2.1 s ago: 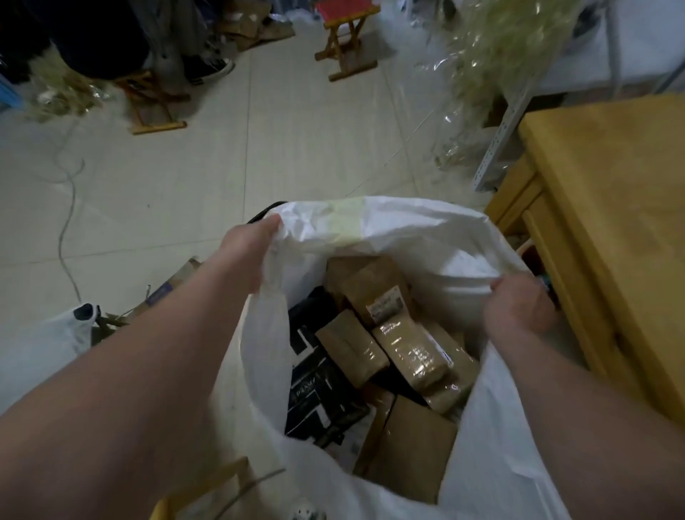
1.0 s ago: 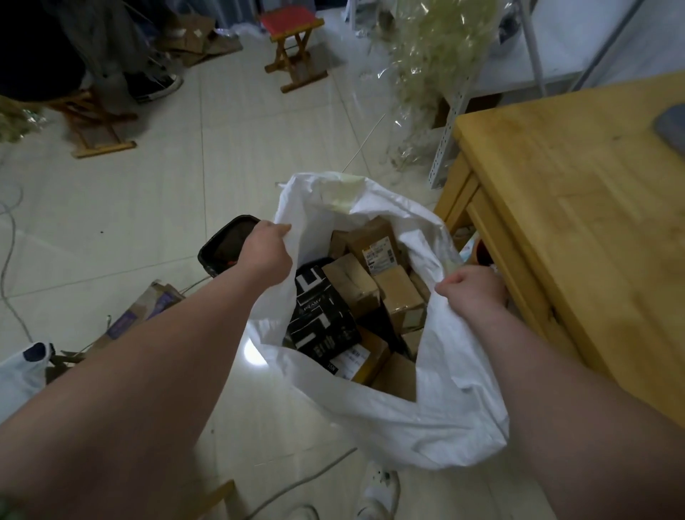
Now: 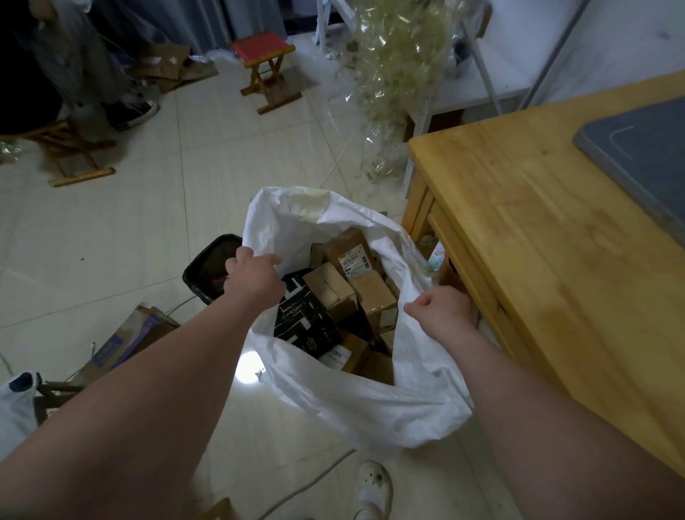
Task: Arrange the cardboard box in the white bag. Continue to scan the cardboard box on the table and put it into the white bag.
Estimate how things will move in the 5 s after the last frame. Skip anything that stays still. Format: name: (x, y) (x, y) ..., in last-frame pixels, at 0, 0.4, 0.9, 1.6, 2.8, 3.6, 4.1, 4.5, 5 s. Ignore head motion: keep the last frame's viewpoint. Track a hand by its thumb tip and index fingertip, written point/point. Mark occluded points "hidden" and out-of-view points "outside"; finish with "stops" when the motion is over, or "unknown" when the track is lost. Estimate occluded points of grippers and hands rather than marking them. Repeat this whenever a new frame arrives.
large white woven bag: (348, 318) (369, 363) stops
left hand: (280, 281)/(277, 257) (470, 247)/(473, 230) outside outside outside outside outside outside outside
right hand: (408, 302)/(416, 315) (618, 305)/(614, 331) unknown

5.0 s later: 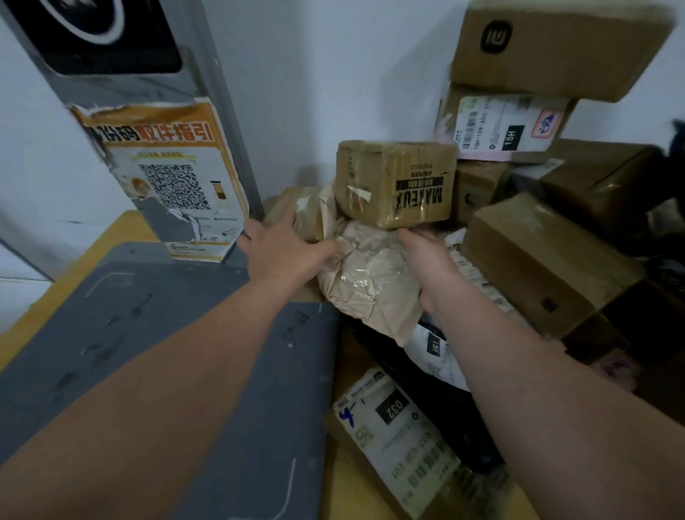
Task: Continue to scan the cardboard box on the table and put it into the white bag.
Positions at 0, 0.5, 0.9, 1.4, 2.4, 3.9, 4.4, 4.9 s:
beige plastic mailer: (372, 279) (397, 375) (481, 436) (526, 490) stops
cardboard box with 15H label: (298, 231) (290, 345) (313, 390) (335, 403) (335, 403) (342, 459) outside outside
cardboard box with Mi logo and 070 label: (557, 48) (557, 48) (557, 48) (178, 329) (269, 424) (247, 444) stops
small cardboard box with MAKEUP print: (396, 183) (396, 183) (396, 183) (419, 302) (421, 352) (413, 436) stops
left hand: (342, 239)/(301, 208) (359, 369)/(319, 299) (414, 471)/(363, 402) (251, 298)/(233, 290) (289, 501)/(268, 398) outside outside outside
right hand: (390, 228)/(392, 228) (421, 355)/(421, 340) (541, 437)/(532, 383) (425, 268)/(457, 239) (512, 383)/(485, 375) outside unknown

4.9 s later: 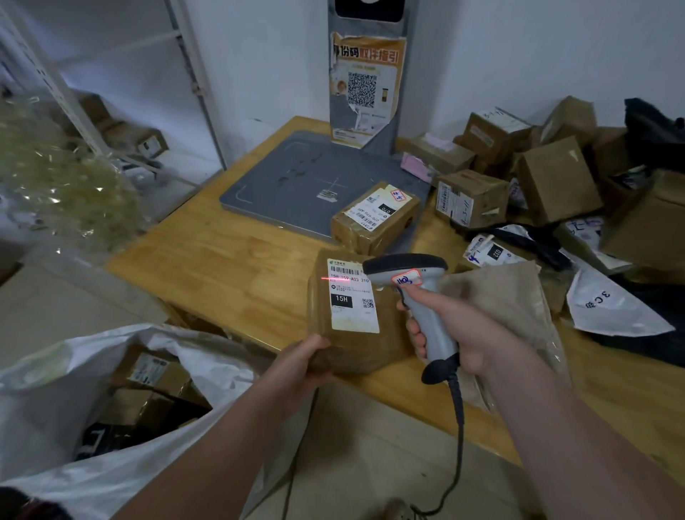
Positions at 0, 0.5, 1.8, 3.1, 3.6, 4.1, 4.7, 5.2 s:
beige plastic mailer: (508, 322) (508, 322) (508, 322) (508, 322) (508, 322) (508, 322) (508, 322) (488, 326)
cardboard box with 15H label: (356, 311) (352, 314) (127, 395) (184, 420) (196, 420) (152, 439) stops
gray handheld barcode scanner: (420, 300) (411, 289) (242, 362) (265, 389) (256, 360) (248, 366) (413, 308) (568, 330)
left hand: (328, 343)/(335, 343) (326, 348)/(331, 344) (105, 398)/(88, 417) (177, 417)/(157, 426) (180, 428)/(177, 399) (145, 440)/(148, 437) (338, 319)/(341, 308) (447, 356)/(450, 355)
right hand: (399, 284)/(396, 310) (385, 273)/(388, 301) (190, 373)/(201, 371) (229, 397)/(239, 394) (210, 372)/(217, 372) (199, 377)/(208, 376) (375, 316)/(378, 316) (566, 326)/(563, 327)

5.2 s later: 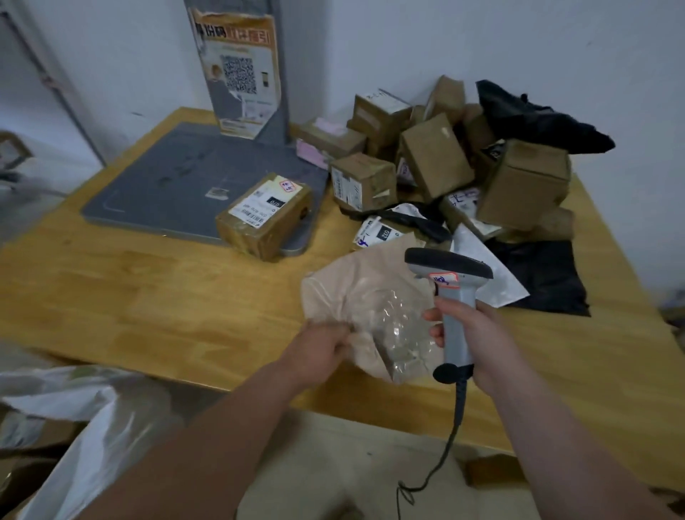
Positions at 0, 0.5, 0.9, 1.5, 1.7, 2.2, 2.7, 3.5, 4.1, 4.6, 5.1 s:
cardboard box with 032 label: (383, 238) (383, 238) (383, 238) (383, 238) (383, 238) (383, 238) (383, 238) (383, 238) (383, 238) (391, 250) (326, 259)
beige plastic mailer: (375, 309) (287, 311) (269, 341) (257, 350) (254, 353) (146, 373) outside (5, 496) stops
gray handheld barcode scanner: (452, 298) (386, 255) (336, 310) (329, 336) (322, 340) (217, 355) (49, 396) (104, 344) (438, 238) (444, 253) (386, 257)
left hand: (344, 345)/(348, 344) (205, 317)/(227, 325) (213, 355)/(195, 361) (195, 377)/(169, 366) (187, 382)/(163, 369) (38, 402)/(34, 376) outside (0, 366)/(13, 362) (335, 253)/(329, 246) (351, 245)/(335, 245) (271, 259)/(256, 251)
right hand: (431, 299)/(430, 300) (360, 266)/(363, 252) (309, 309)/(320, 318) (300, 341)/(318, 351) (293, 347)/(311, 353) (188, 368)/(202, 371) (21, 414)/(32, 414) (75, 358)/(87, 361) (412, 237)/(420, 244) (422, 254)/(420, 260) (364, 258)/(366, 256)

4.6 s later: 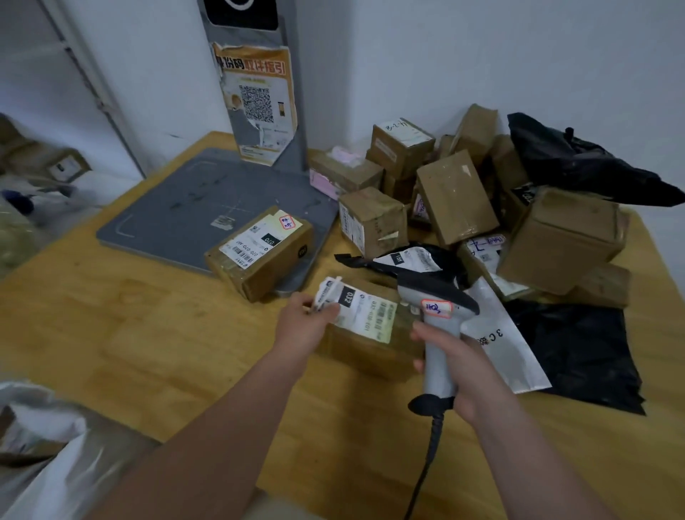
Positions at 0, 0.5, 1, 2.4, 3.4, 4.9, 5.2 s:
cardboard box with 032 label: (366, 325) (287, 330) (208, 348) outside outside (59, 457) (59, 457)
gray handheld barcode scanner: (439, 327) (365, 326) (296, 337) outside (53, 452) (39, 427) (88, 354)
left hand: (336, 301)/(321, 296) (236, 316)/(226, 303) (151, 341)/(149, 318) outside outside (14, 472)/(28, 472) (45, 363)/(50, 371)
right hand: (411, 327)/(411, 331) (336, 328)/(346, 321) (277, 358)/(285, 344) outside (28, 464)/(49, 457) (13, 443)/(32, 439) (57, 359)/(77, 356)

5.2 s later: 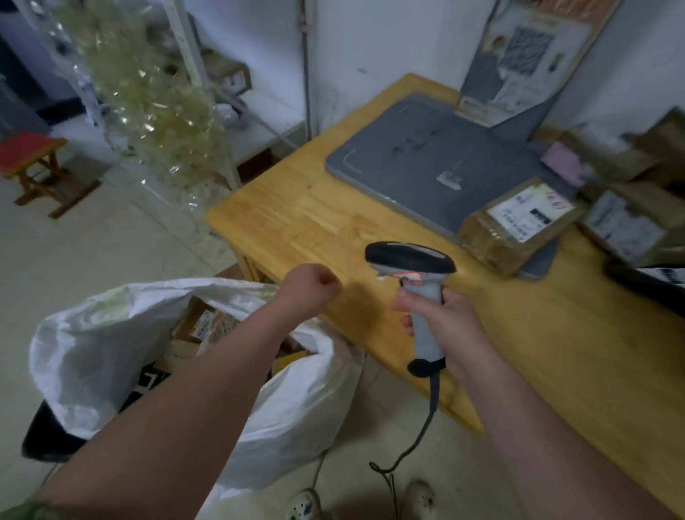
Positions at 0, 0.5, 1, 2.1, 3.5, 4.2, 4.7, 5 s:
cardboard box with Mi logo and 070 label: (520, 225) (499, 224) (489, 271) (456, 322) (119, 335) (148, 366) stops
gray handheld barcode scanner: (420, 293) (669, 256) outside (578, 293) (290, 302) (279, 324) (421, 274) (668, 304)
left hand: (339, 283)/(337, 291) (538, 256)/(498, 209) (513, 294)/(484, 222) (450, 317)/(435, 276) (99, 360)/(34, 344) (181, 383)/(183, 368) (327, 271)/(328, 259) (520, 284)/(516, 271)
right hand: (395, 290)/(399, 290) (637, 249)/(640, 246) (682, 244)/(674, 249) (568, 316)/(584, 311) (259, 304)/(270, 303) (253, 320)/(266, 319) (391, 266)/(395, 274) (624, 291)/(621, 294)

